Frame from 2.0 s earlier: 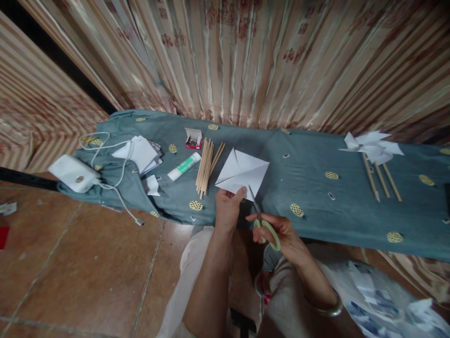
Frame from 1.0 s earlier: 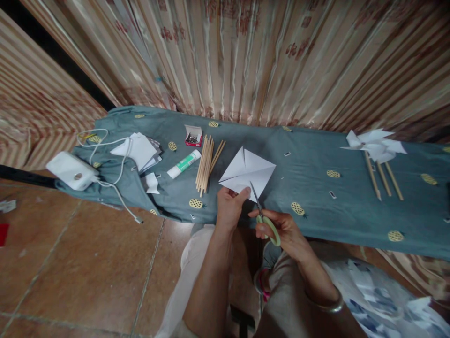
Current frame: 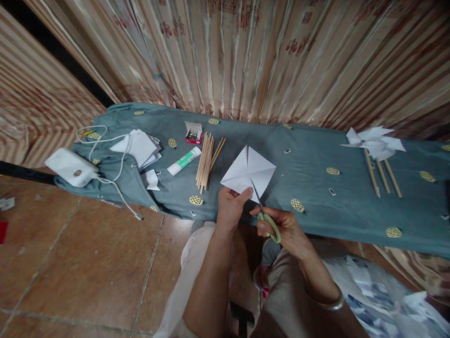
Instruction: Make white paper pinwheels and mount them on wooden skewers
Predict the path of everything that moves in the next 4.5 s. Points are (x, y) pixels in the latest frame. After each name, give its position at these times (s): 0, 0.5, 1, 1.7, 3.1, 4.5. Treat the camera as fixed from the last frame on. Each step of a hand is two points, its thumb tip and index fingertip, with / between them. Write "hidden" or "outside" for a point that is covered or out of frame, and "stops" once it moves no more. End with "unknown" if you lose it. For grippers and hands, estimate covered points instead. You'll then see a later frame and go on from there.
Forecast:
white paper square with diagonal slits: (248, 171) (247, 171) (242, 171) (258, 181) (247, 174) (248, 174)
green-handled scissors: (262, 211) (262, 212) (265, 218) (308, 188) (268, 225) (266, 223)
left hand: (255, 187)/(248, 181) (254, 188)/(249, 184) (248, 186)/(242, 179) (259, 194)/(255, 190) (255, 186)/(249, 183) (257, 184)/(250, 191)
right hand: (256, 224)/(251, 216) (256, 223)/(251, 217) (261, 233)/(254, 224) (288, 195)/(291, 184) (263, 239)/(253, 228) (260, 241)/(254, 227)

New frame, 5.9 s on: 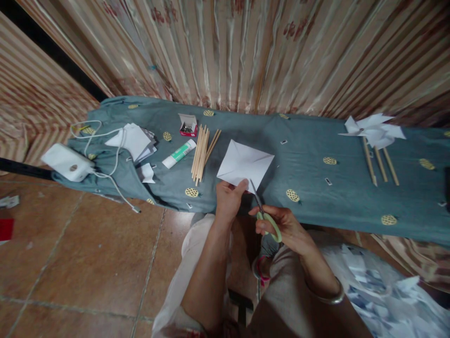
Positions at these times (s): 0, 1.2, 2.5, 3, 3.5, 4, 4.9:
green-handled scissors: (262, 210) (264, 208) (265, 206) (265, 211) (298, 175) (289, 163) (291, 164)
green and white glue tube: (180, 152) (180, 152) (180, 152) (180, 152) (180, 152) (178, 151) (248, 189)
white glue cap: (167, 161) (167, 161) (167, 161) (167, 161) (167, 161) (165, 163) (222, 198)
left hand: (248, 180)/(245, 185) (254, 183)/(250, 185) (256, 184)/(252, 187) (252, 179)/(248, 179) (257, 179)/(251, 172) (180, 167)/(173, 155) (238, 201)/(237, 197)
right hand: (254, 225)/(251, 216) (255, 219)/(254, 214) (254, 220)/(256, 214) (256, 226)/(257, 216) (297, 184)/(306, 178) (290, 172)/(293, 169) (253, 202)/(246, 184)

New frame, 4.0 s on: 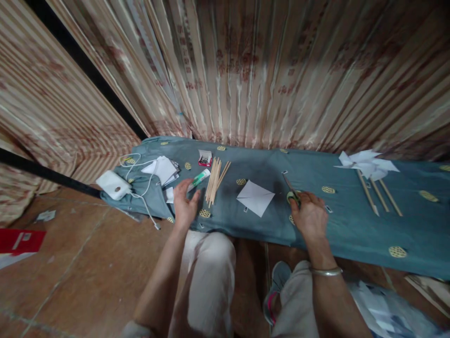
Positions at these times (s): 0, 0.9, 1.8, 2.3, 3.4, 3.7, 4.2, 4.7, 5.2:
green and white glue tube: (199, 178) (254, 211) (285, 202) (282, 187) (265, 185) (263, 186) (268, 193) (273, 189) (267, 185)
white glue cap: (189, 187) (232, 216) (194, 185) stops
left hand: (200, 190)/(196, 181) (246, 220)/(245, 218) (196, 190)/(196, 176) (261, 219)/(265, 203) stops
right hand: (293, 199)/(296, 196) (257, 222)/(252, 207) (287, 199)/(286, 201) (273, 187)/(276, 190) (256, 191)/(263, 191) (253, 192)/(260, 193) (256, 197)/(260, 193) (262, 191)/(266, 194) (256, 191)/(262, 191)

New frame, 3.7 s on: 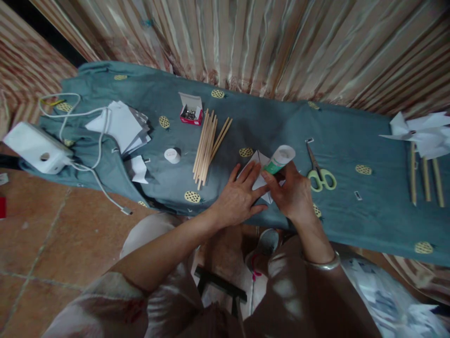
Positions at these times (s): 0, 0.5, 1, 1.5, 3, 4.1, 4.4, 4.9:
green and white glue tube: (277, 162) (284, 173) (292, 167) (284, 161) (291, 161) (293, 161) (284, 160) (342, 166)
right hand: (262, 172)/(270, 171) (267, 180)/(270, 172) (276, 170)/(279, 174) (266, 170)/(274, 168) (273, 170)/(278, 169) (274, 171)/(279, 169) (268, 169)/(273, 166) (330, 164)/(328, 166)

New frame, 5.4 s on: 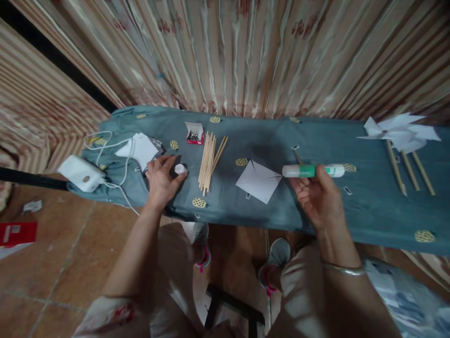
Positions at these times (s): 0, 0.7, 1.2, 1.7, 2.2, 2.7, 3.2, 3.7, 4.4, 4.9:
green and white glue tube: (313, 171) (267, 187) (266, 188) (261, 187) (233, 186) (187, 166) stops
white glue cap: (180, 169) (229, 187) (234, 188) (236, 189) (211, 193) (189, 184) (172, 177) stops
left hand: (187, 170)/(178, 156) (235, 195)/(232, 182) (240, 196)/(236, 183) (239, 200)/(236, 183) (226, 195)/(223, 184) (190, 174)/(182, 164) (257, 200)/(259, 191) (258, 196)/(258, 195) (259, 204)/(266, 199) (258, 202)/(265, 198)
right hand: (319, 163)/(311, 167) (270, 187)/(271, 185) (269, 188)/(271, 185) (260, 187)/(260, 186) (238, 194)/(236, 191) (275, 199)/(265, 188) (274, 199)/(265, 189) (273, 200)/(266, 188) (269, 196)/(267, 196) (268, 194)/(265, 194)

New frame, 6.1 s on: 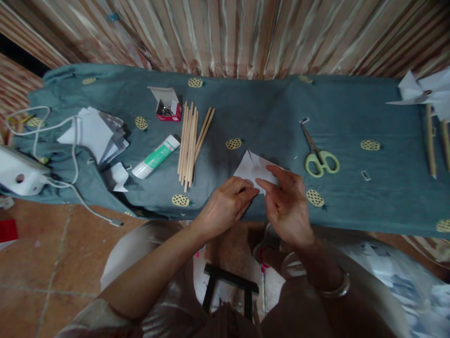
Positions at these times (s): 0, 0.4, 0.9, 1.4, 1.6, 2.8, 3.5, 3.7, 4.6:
left hand: (254, 198)/(261, 192) (255, 198)/(258, 194) (247, 191)/(250, 187) (256, 204)/(256, 194) (255, 201)/(255, 195) (254, 205)/(261, 199) (254, 205)/(261, 201) (254, 205)/(261, 200) (248, 198)/(254, 193)
right hand: (269, 192)/(253, 182) (265, 196)/(251, 180) (286, 183)/(273, 165) (280, 192)/(267, 182) (281, 195)/(266, 184) (264, 191)/(261, 192) (265, 192)/(259, 188) (264, 193)/(256, 188) (284, 187)/(271, 167)

